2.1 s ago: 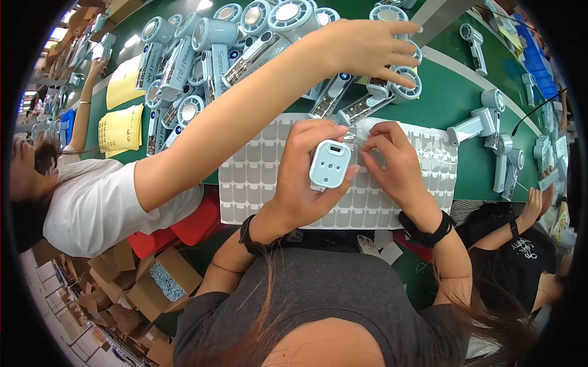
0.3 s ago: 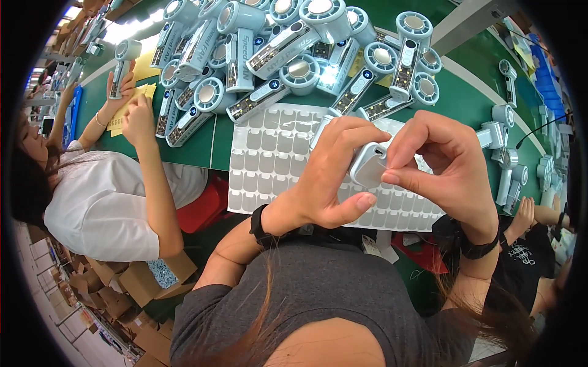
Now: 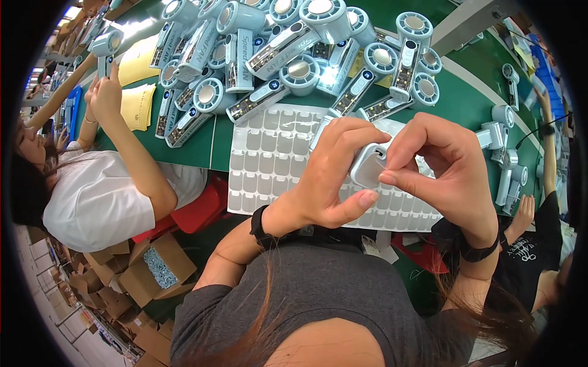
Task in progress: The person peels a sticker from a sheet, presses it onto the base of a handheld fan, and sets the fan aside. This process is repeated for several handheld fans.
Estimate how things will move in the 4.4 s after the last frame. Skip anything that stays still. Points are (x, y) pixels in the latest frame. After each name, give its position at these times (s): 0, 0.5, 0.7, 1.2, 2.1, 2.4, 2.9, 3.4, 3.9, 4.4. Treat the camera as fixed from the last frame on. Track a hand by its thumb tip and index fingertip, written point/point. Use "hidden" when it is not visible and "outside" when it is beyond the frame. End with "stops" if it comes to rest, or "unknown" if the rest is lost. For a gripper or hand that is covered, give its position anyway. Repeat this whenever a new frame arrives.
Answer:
light blue handheld fan: (356, 158) (450, 186) (520, 230) (506, 108) (500, 73) stops
light blue handheld fan: (239, 48) (239, 48) (239, 48) (244, 34) (331, 156) (361, 168) (364, 166) (369, 164) (374, 173) (371, 174)
gray sticker: (371, 170) (372, 168) (381, 180) hidden hidden hidden hidden hidden hidden hidden
gray sticker: hidden hidden hidden hidden (418, 145) (418, 145) (411, 145) (425, 170) (378, 177) (376, 179)
left hand: (374, 197)/(381, 137) (375, 188)/(380, 139) (386, 195)/(392, 151) (267, 81)/(243, 55) (334, 163)/(295, 126) (361, 173)/(335, 138) (363, 173)/(343, 136) (370, 190)/(371, 130) (377, 209)/(377, 136) (375, 204)/(377, 139)
right hand: (386, 180)/(402, 170) (382, 164)/(396, 138) (387, 168)/(393, 147) (526, 111)/(517, 102) (423, 153)/(422, 142) (421, 147)/(422, 137) (417, 146)/(420, 143) (433, 174)/(440, 170) (392, 177)/(420, 134) (388, 178)/(423, 140)

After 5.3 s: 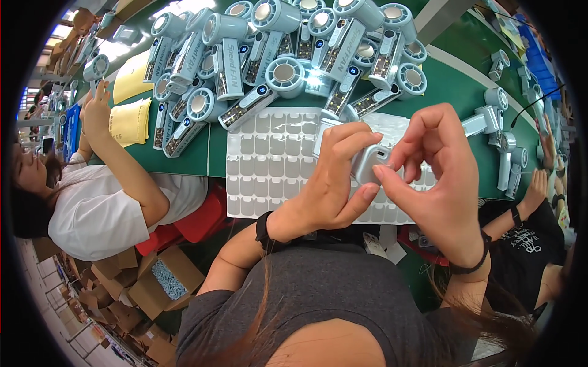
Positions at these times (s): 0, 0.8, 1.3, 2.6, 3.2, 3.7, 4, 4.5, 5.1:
light blue handheld fan: (360, 158) (477, 82) (457, 44) (500, 80) stops
light blue handheld fan: (347, 41) (347, 41) (349, 54) (373, 160) (370, 164) (381, 180) (378, 178) (375, 174) (375, 171)
gray sticker: hidden hidden hidden (425, 151) (424, 164) (401, 181) (388, 184) (385, 181) (382, 178)
left hand: (375, 188)/(373, 135) (331, 86)/(306, 64) (330, 84)/(303, 58) (380, 175)/(381, 130) (375, 182)/(379, 132) (394, 192)/(390, 157) (395, 192)/(383, 158) (393, 189)/(380, 155) (392, 187)/(379, 153)
right hand: (385, 166)/(415, 132) (506, 96)/(495, 86) (447, 63)/(461, 54) (434, 155)/(442, 151) (428, 167)/(451, 129) (413, 182)/(437, 145) (398, 187)/(426, 150) (397, 186)/(427, 146) (393, 184)/(426, 145)

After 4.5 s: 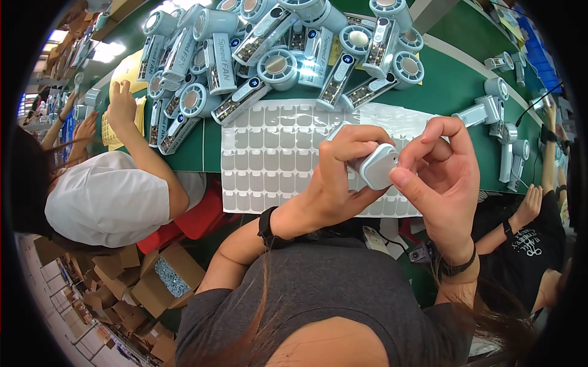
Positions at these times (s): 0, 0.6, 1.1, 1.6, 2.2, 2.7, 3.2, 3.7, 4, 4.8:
light blue handheld fan: (367, 162) (367, 159) (385, 171) (397, 193) (406, 217) (486, 67) (453, 37) stops
light blue handheld fan: (272, 28) (272, 28) (272, 28) (272, 28) (272, 28) (272, 28) (264, 32) (305, 121) (342, 133) (382, 168)
gray sticker: (380, 170) (378, 167) (379, 172) (375, 172) (385, 195) hidden hidden hidden hidden hidden
left hand: (391, 179)/(374, 144) (390, 177)/(374, 141) (386, 189)/(376, 151) (374, 182)/(368, 152) (398, 208)/(396, 187) (368, 123)/(363, 81) (248, 72)/(217, 58) (334, 123)/(277, 92) (365, 152)/(328, 93) (384, 208)/(382, 141)
right hand: (393, 175)/(424, 133) (389, 173)/(423, 132) (389, 174)/(415, 137) (388, 151)/(396, 146) (401, 151)/(391, 149) (477, 54)/(486, 54) (446, 43)/(454, 36) (402, 154)/(404, 137) (398, 144)/(403, 138) (407, 175)/(423, 149)

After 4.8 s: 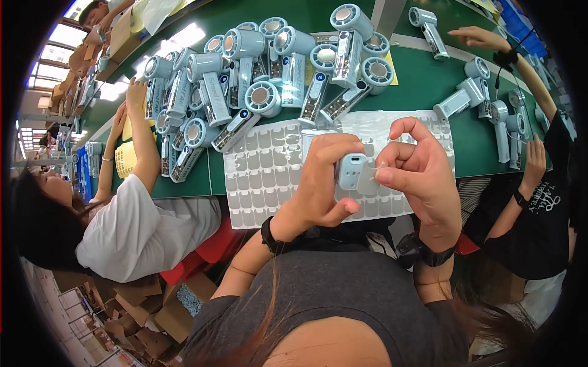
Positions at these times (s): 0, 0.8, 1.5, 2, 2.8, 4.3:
light blue handheld fan: (340, 163) (344, 165) (350, 168) (445, 84) (440, 30) (440, 30)
light blue handheld fan: (347, 48) (347, 48) (347, 48) (347, 48) (298, 84) (379, 144)
left hand: (365, 203)/(354, 143) (365, 203)/(364, 151) (371, 195)/(368, 156) (342, 113)/(314, 90) (319, 80)/(273, 62) (390, 168)/(367, 116)
right hand: (380, 169)/(395, 143) (372, 176)/(398, 142) (374, 175)/(392, 142) (486, 89)/(484, 88) (406, 151)/(403, 138) (402, 148)/(406, 145)

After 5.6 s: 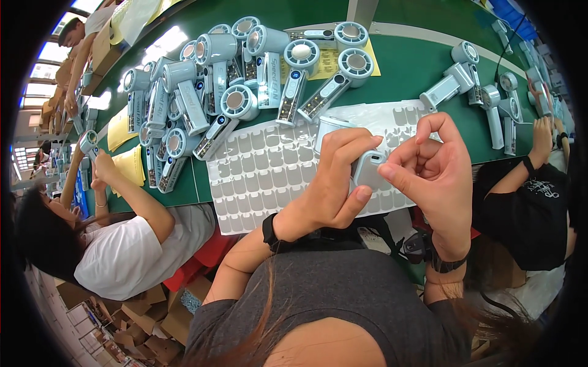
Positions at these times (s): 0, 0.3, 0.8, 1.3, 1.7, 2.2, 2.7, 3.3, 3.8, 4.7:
light blue handheld fan: (356, 161) (362, 158) (385, 131) (398, 13) (390, 15) (390, 15) (390, 15) (390, 15) (390, 15) hidden
light blue handheld fan: (334, 88) (334, 88) (334, 88) (315, 109) (309, 122) (321, 139) (332, 148) (327, 150) (327, 150) (407, 82)
gray sticker: hidden hidden hidden hidden (392, 138) (392, 140) (383, 163) (347, 161) (347, 161) hidden
left hand: (371, 191)/(372, 138) (373, 187)/(375, 139) (357, 143)/(335, 98) (323, 120)/(298, 98) (347, 138)/(297, 104) (360, 163)/(315, 107) (366, 174)/(337, 119) (361, 186)/(351, 129) (361, 181)/(352, 128) (294, 172)/(280, 146)
right hand: (385, 168)/(419, 140) (381, 168)/(419, 140) (429, 118)/(429, 107) (402, 40)/(414, 35) (405, 138)/(400, 128) (400, 140)/(401, 134) (393, 151)/(401, 139) (358, 156)/(387, 120) (357, 154)/(387, 120) (467, 72)/(464, 68)

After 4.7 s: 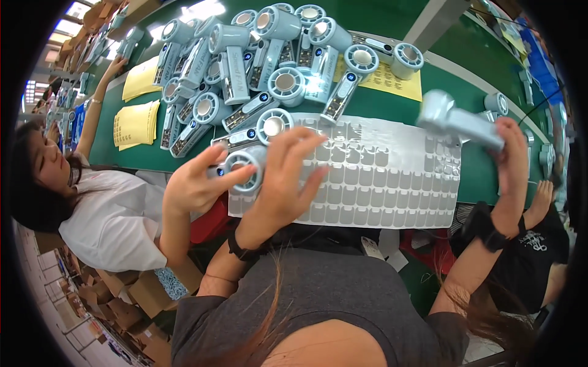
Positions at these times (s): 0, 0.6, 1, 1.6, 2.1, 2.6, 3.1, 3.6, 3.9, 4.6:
light blue handheld fan: (459, 122) (454, 50) stops
light blue handheld fan: (255, 132) (255, 132) (257, 135) (272, 160) (330, 164) stops
gray sticker: hidden hidden hidden hidden (382, 173) (349, 176) (349, 176) (349, 175) (346, 173) (345, 171)
left hand: (331, 169)/(328, 141) (277, 173)/(267, 156) (242, 160)/(216, 146) (291, 171)/(246, 147) (358, 211)/(334, 131) (369, 221)/(351, 142) (371, 209)/(352, 143) (362, 189)/(354, 141) (361, 187)/(351, 141) (359, 182)/(347, 137)
right hand: (501, 126)/(499, 122) (448, 61)/(460, 61) (422, 152)/(423, 137) (391, 158)/(395, 151) (393, 161)/(403, 152) (361, 170)/(387, 133) (358, 171)/(389, 133) (359, 170)/(392, 135) (358, 170)/(388, 135) (358, 174)/(389, 148)

